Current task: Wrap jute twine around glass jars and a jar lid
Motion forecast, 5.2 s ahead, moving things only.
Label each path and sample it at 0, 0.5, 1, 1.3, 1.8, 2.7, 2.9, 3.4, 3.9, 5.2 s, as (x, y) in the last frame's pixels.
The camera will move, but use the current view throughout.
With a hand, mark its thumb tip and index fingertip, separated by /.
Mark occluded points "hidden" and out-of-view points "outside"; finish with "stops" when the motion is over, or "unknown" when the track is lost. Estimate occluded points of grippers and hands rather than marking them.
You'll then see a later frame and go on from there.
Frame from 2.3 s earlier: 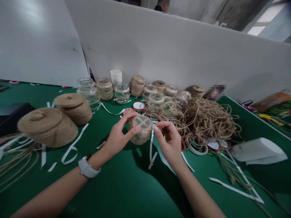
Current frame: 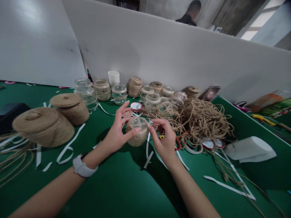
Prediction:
strand of jute twine: (149, 124) (149, 130) (150, 135) (149, 130) (149, 129) (147, 132) (146, 132) (146, 129) (146, 127) (145, 132)
left hand: (141, 127)/(130, 102) (132, 124)/(132, 108) (138, 130)/(136, 115) (138, 130)/(136, 116) (139, 131)/(135, 115) (131, 132)/(137, 127) (131, 137)/(139, 131) (131, 140)/(140, 129) (130, 142)/(142, 134) (136, 141)/(138, 136)
right hand: (151, 126)/(151, 122) (151, 131)/(150, 132) (153, 135)/(154, 139) (151, 130)/(153, 136) (150, 129)/(151, 133) (148, 132)/(149, 135) (149, 132)/(149, 136) (148, 129)/(148, 133) (147, 127)/(147, 131) (147, 132)/(147, 134)

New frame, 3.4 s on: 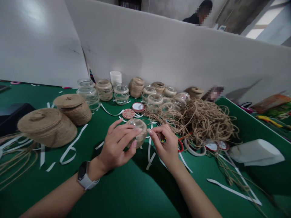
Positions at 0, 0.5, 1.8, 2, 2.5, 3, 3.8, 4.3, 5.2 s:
left hand: (133, 141)/(143, 131) (132, 143)/(145, 135) (138, 143)/(140, 138) (135, 140)/(141, 129) (138, 142)/(143, 133) stops

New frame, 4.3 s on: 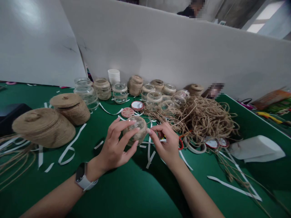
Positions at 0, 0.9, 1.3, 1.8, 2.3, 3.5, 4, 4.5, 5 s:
strand of jute twine: (148, 130) (149, 130) (149, 130) (148, 131) (147, 129) (152, 130) (150, 129) (149, 129) (154, 129)
left hand: (134, 140)/(140, 130) (137, 140)/(141, 130) (137, 141)/(142, 132) (132, 139)/(141, 131) (133, 139)/(141, 128) (137, 140)/(140, 133) (140, 143)/(145, 131) (139, 140)/(145, 130) (136, 142)/(143, 133)
right hand: (150, 130)/(150, 133) (151, 130)/(152, 134) (150, 129)/(151, 133) (148, 131)/(151, 133) (150, 130)/(150, 131) (153, 130)/(152, 132) (151, 130)/(151, 133) (149, 129)/(152, 132) (157, 128)/(159, 134)

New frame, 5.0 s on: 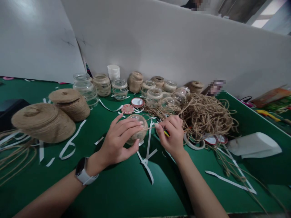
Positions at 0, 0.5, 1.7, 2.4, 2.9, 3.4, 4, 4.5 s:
glass jar partly wrapped in twine: (136, 130) (136, 130) (136, 130) (135, 130) (135, 130) (131, 129) stops
strand of jute twine: (154, 125) (153, 125) (151, 123) (182, 107) (172, 124) (161, 142) (130, 145) (140, 131)
left hand: (136, 138)/(143, 129) (135, 142)/(141, 129) (141, 139)/(145, 126) (140, 138)/(146, 127) (140, 138)/(146, 128) (133, 137)/(141, 124) (127, 137)/(130, 127) (122, 135)/(130, 128)
right hand: (157, 124)/(159, 130) (156, 125)/(157, 131) (152, 123)/(153, 124) (206, 89)/(207, 92) unknown

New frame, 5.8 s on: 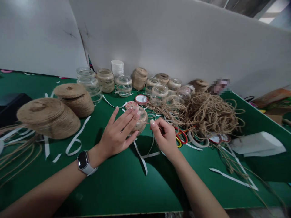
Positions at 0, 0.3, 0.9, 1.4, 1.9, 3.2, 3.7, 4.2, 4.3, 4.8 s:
glass jar partly wrapped in twine: (137, 121) (137, 121) (135, 121) (137, 125) (137, 125) (135, 126) (135, 127) (132, 123) (132, 123) (138, 125)
strand of jute twine: (151, 124) (152, 121) (149, 116) (149, 127) (149, 124) (148, 126) (146, 124) (146, 126) (146, 125) (150, 125)
left hand: (135, 131)/(142, 115) (135, 130)/(144, 116) (137, 131)/(143, 118) (135, 134)/(142, 122) (138, 136)/(144, 125) (136, 137)/(142, 129) (136, 135)/(142, 130) (134, 132)/(140, 119) (138, 134)/(140, 120) (140, 133)/(142, 126)
right hand: (151, 122)/(153, 132) (152, 120)/(151, 128) (148, 115)/(149, 123) (147, 127)/(150, 133) (148, 124)/(148, 129) (147, 127)/(148, 133) (147, 125)/(148, 130) (146, 128)/(149, 134) (147, 127)/(149, 132) (150, 126)/(151, 132)

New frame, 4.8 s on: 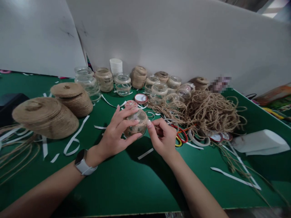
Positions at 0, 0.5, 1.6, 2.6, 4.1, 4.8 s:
left hand: (139, 132)/(140, 125) (137, 133)/(146, 123) (138, 133)/(137, 121) (135, 131)/(137, 119) (138, 132)/(137, 119) (135, 129)/(143, 118)
right hand: (148, 125)/(150, 131) (148, 122)/(148, 126) (146, 125)/(147, 130) (148, 125)/(149, 128) (147, 123)/(148, 126) (146, 122)/(147, 124)

